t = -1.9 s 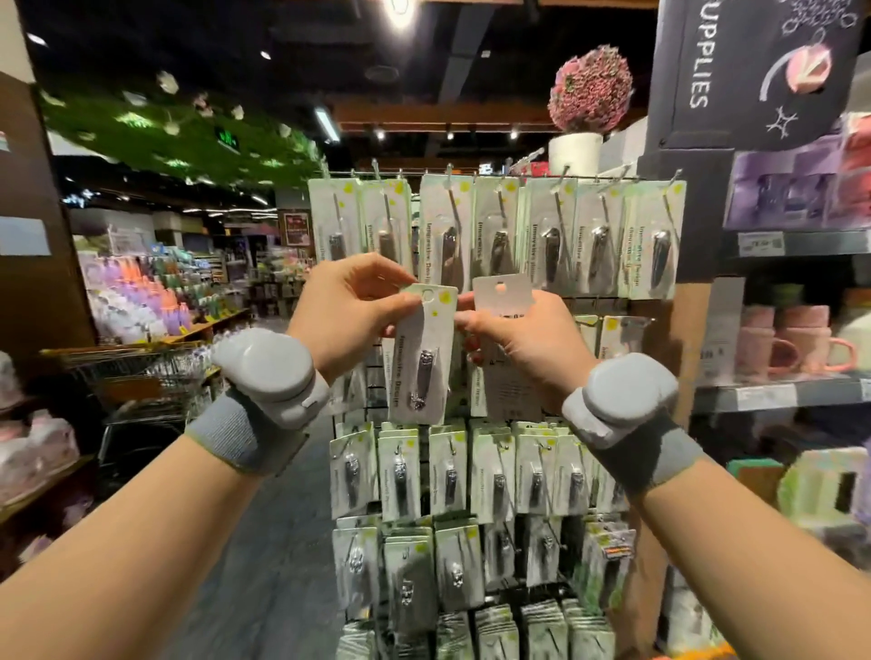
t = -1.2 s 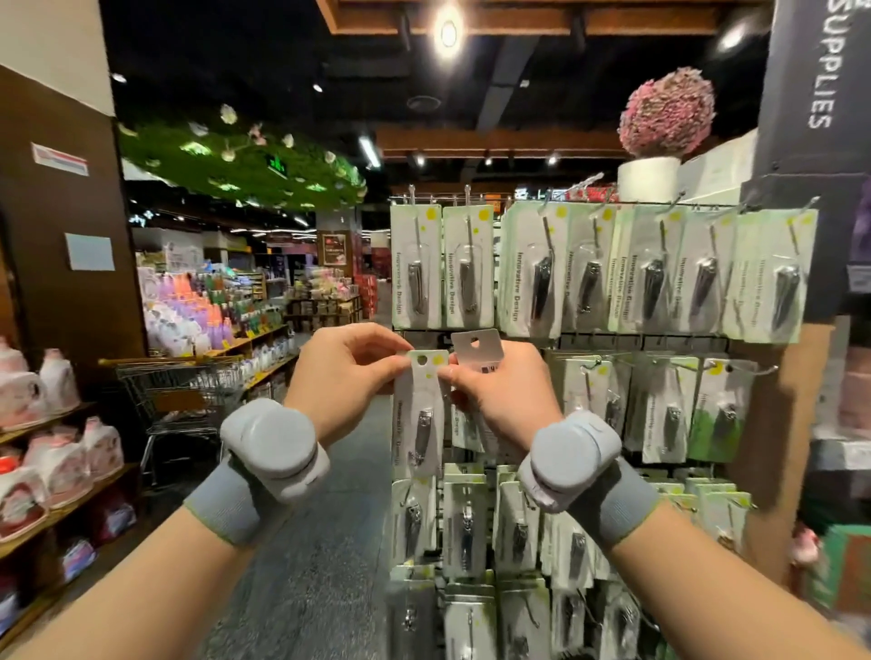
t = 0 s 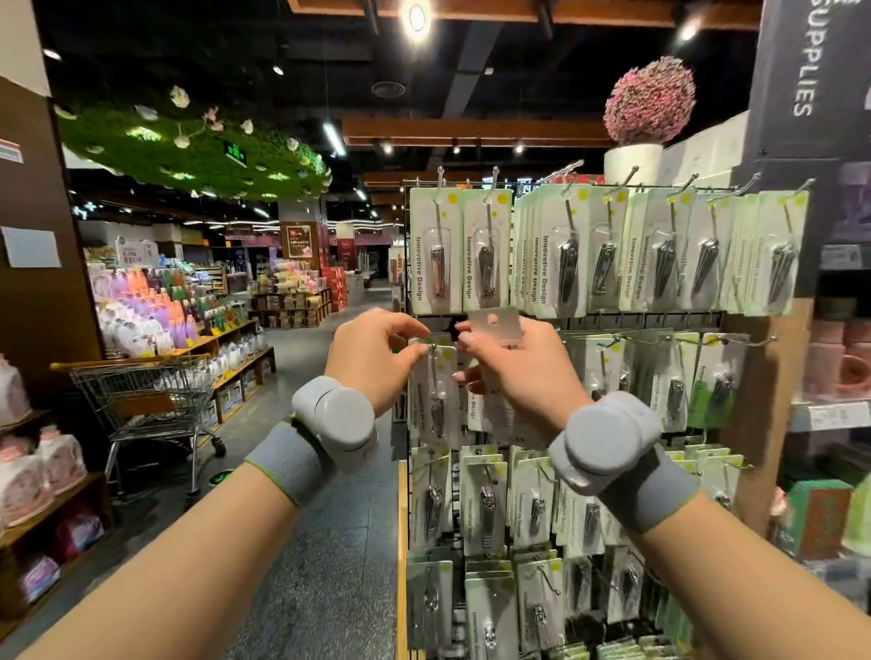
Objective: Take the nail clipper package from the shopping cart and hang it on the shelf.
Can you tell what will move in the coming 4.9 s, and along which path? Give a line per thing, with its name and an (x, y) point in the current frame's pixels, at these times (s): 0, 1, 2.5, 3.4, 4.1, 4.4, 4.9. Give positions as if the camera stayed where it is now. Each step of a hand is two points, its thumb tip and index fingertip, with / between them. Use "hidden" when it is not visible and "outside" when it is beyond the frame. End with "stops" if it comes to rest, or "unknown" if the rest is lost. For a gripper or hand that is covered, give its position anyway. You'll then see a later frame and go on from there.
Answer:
carded silver nail clipper: (504, 370) (575, 377) (717, 382) (728, 384) (831, 419) hidden hidden
left hand: (427, 341)/(432, 330) (548, 340)/(554, 326) (707, 328)/(712, 331) (722, 328)/(714, 326) outside outside outside
right hand: (464, 336)/(458, 339) (571, 320)/(583, 310) (719, 341)/(716, 334) (757, 323)/(741, 319) outside outside outside

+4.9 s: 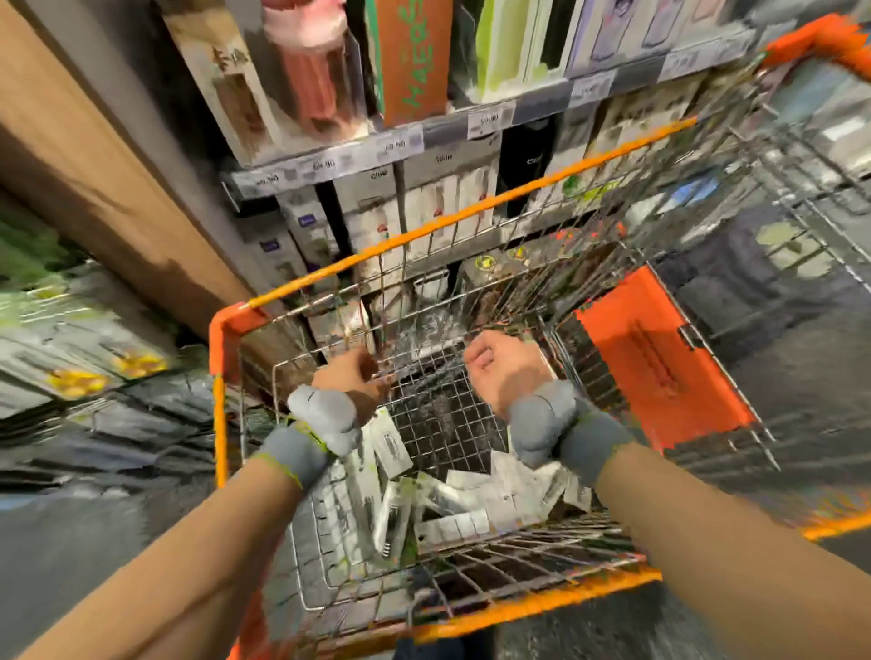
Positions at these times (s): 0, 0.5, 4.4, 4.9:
carded silver nail clipper: hidden hidden (437, 424) (438, 384)
carded silver nail clipper: hidden hidden (414, 425) (413, 385)
left hand: (387, 372)/(377, 360) (383, 446)/(377, 433) (403, 467)/(408, 467) (398, 388)/(390, 387)
right hand: (481, 361)/(464, 361) (433, 417)/(431, 415) (409, 401)/(411, 412) (416, 366)/(414, 368)

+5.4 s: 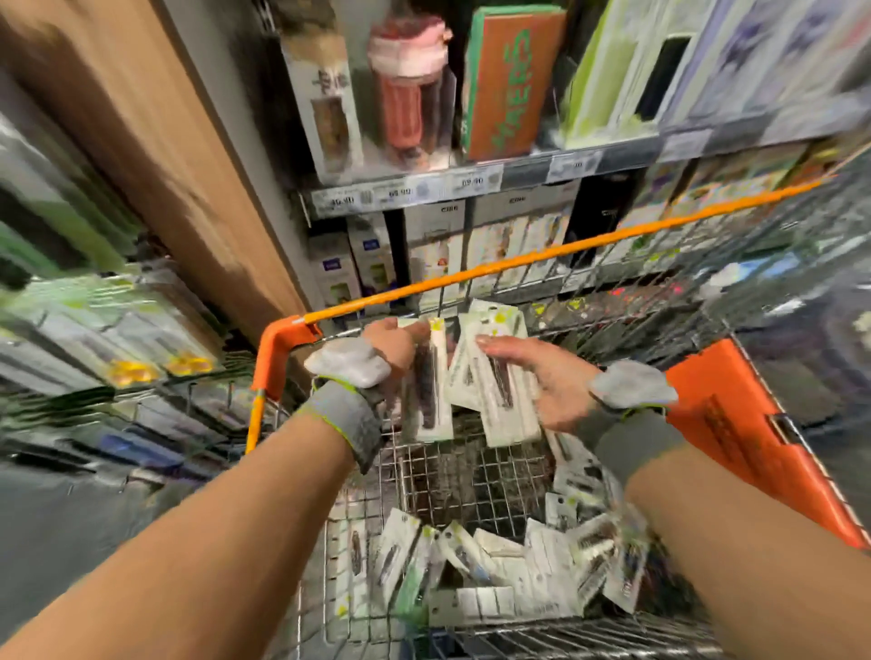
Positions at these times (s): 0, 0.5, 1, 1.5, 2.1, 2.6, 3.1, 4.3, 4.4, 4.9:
carded dark steel nail clipper: (427, 381) (390, 235) hidden hidden hidden hidden hidden hidden hidden hidden
carded silver nail clipper: (504, 381) (691, 188) hidden hidden hidden hidden hidden hidden hidden hidden
carded silver nail clipper: (464, 370) (548, 159) hidden hidden hidden hidden hidden hidden hidden hidden
left hand: (428, 312)/(418, 320) (397, 92)/(407, 115) unknown
right hand: (473, 347)/(456, 346) (601, 44)/(595, 27) unknown

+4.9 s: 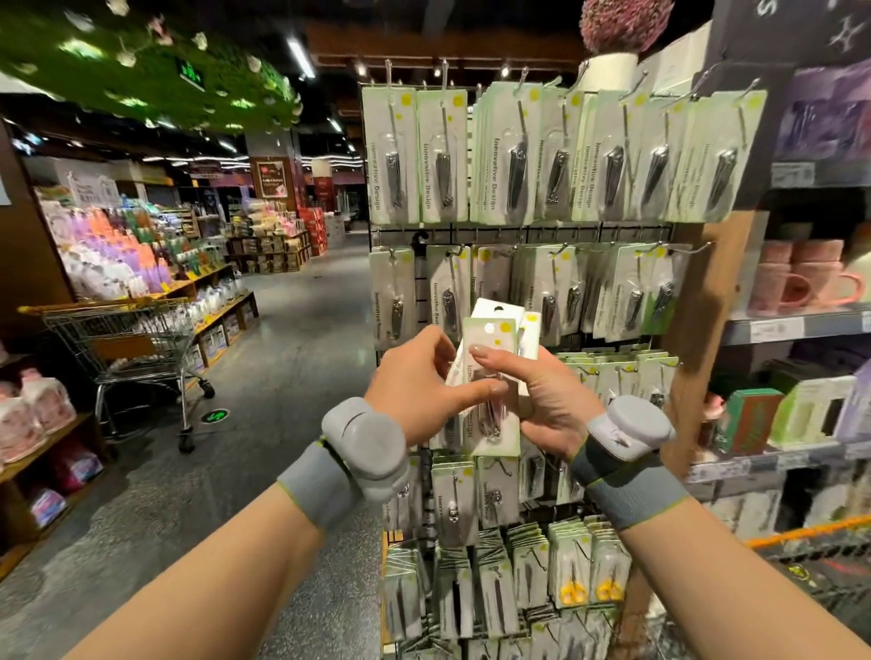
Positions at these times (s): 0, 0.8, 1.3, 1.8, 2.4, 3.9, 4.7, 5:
carded silver nail clipper: (490, 388) (449, 356) (402, 324) (391, 317) (393, 304) hidden hidden hidden
carded silver nail clipper: (479, 313) (488, 291) (472, 293) (464, 277) (456, 271) (515, 275) (466, 320) (483, 307)
carded silver nail clipper: hidden (520, 320) (523, 269) (513, 258) (501, 256) (562, 268) (627, 262) (616, 238)
left hand: (508, 380)/(457, 360) (455, 355)/(431, 334) (413, 326)/(392, 253) (396, 263)/(396, 255) (400, 243)/(399, 243) (458, 230)/(461, 229) (478, 272)/(491, 260) (500, 251)/(497, 251)
right hand: (469, 355)/(468, 341) (463, 308)/(451, 309) (456, 291)/(454, 282) (445, 278)/(448, 267) (434, 270)/(437, 256) (503, 267)/(490, 257) (592, 229)/(578, 253) (577, 211)/(565, 235)

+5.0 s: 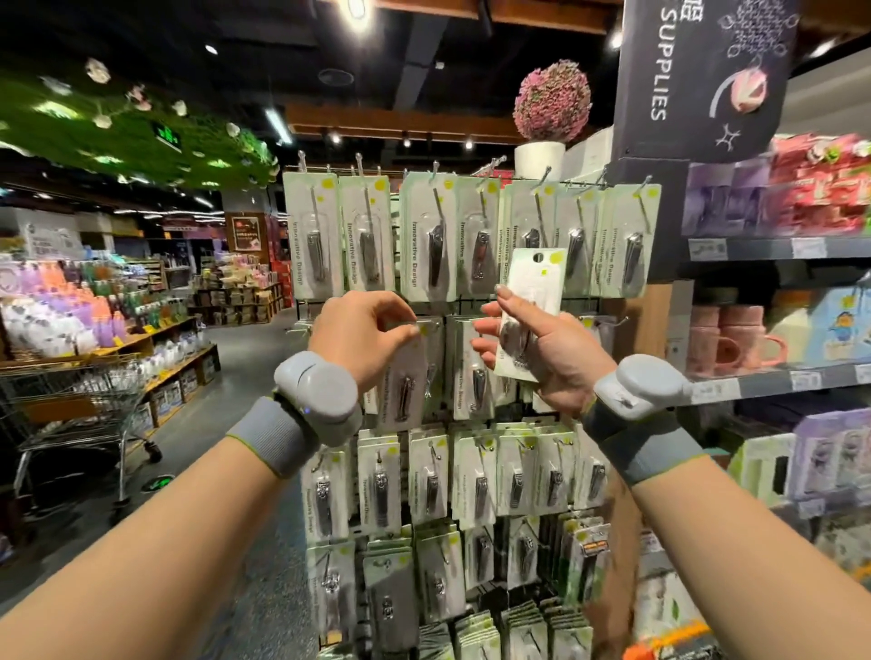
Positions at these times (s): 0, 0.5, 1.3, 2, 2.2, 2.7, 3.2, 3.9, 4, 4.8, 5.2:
carded silver nail clipper: (404, 381) (375, 402) (449, 393) (552, 362) (585, 352) (577, 358) (510, 365) (496, 361) (494, 361) (512, 387) (512, 387)
carded silver nail clipper: (528, 314) (545, 290) (585, 292) (655, 284) (670, 287) (661, 291) (620, 296) (591, 290) (586, 290) (605, 305) (599, 349)
left hand: (420, 324)/(417, 324) (403, 352)/(401, 346) (451, 348)/(456, 341) (550, 314)/(551, 311) (575, 304)/(579, 301) (575, 315)/(575, 310) (511, 319)/(512, 315) (491, 316)/(493, 311) (489, 313)/(495, 310) (576, 266)/(559, 263) (582, 300)/(578, 304)
right hand: (490, 288)/(480, 310) (501, 270)/(488, 292) (585, 243)/(526, 291) (638, 240)/(586, 287) (650, 246)/(603, 289) (639, 253)/(595, 294) (597, 257)/(560, 301) (567, 252)/(532, 293) (564, 252)/(529, 295) (590, 260)/(544, 312) (592, 317)/(600, 313)

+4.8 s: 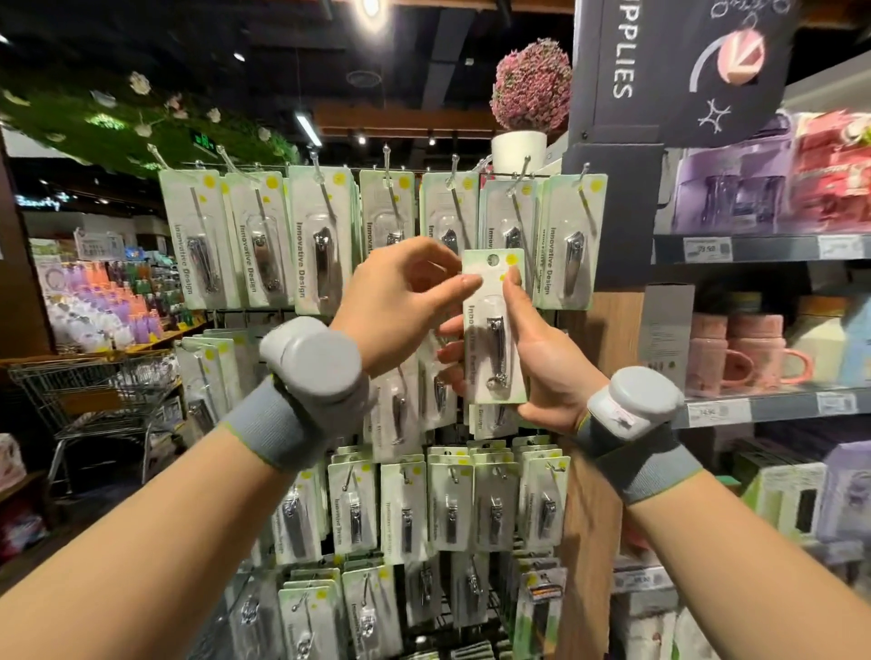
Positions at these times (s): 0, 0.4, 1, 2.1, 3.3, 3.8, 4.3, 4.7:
carded silver nail clipper: (494, 327) (502, 379) (502, 388) (579, 463) hidden hidden hidden hidden
left hand: (476, 277)/(464, 273) (501, 316)/(500, 321) (506, 328)/(498, 333) (834, 645)/(817, 632) unknown
right hand: (500, 269)/(437, 332) (510, 337)/(519, 333) (506, 340)/(508, 337) outside outside outside outside outside

